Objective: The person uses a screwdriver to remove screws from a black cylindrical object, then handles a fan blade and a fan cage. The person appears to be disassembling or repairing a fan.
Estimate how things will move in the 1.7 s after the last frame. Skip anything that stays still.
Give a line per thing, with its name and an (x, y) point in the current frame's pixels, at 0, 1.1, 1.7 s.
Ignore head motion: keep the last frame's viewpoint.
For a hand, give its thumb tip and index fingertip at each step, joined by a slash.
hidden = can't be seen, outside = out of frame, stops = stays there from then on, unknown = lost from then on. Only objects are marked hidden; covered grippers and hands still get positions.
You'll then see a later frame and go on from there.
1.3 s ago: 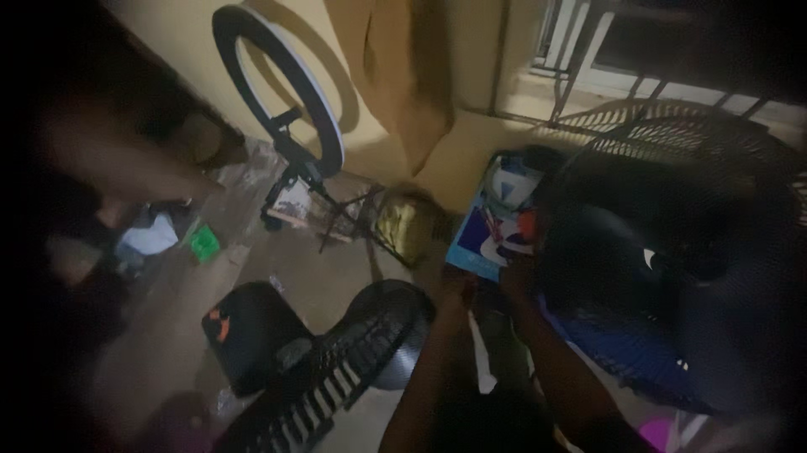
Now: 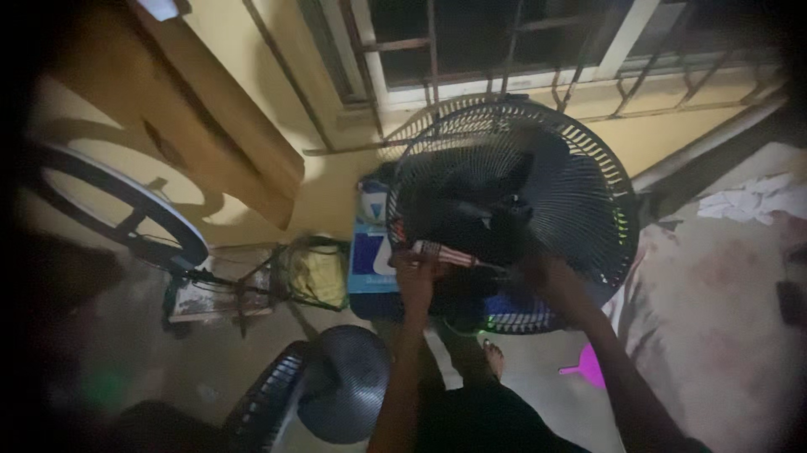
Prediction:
screwdriver with red striped handle: (454, 257) (430, 265) (355, 411)
left hand: (431, 249)/(426, 252) (398, 270)/(405, 262) (284, 444)/(285, 417)
right hand: (523, 275)/(518, 273) (432, 251)/(418, 256) (364, 410)/(365, 421)

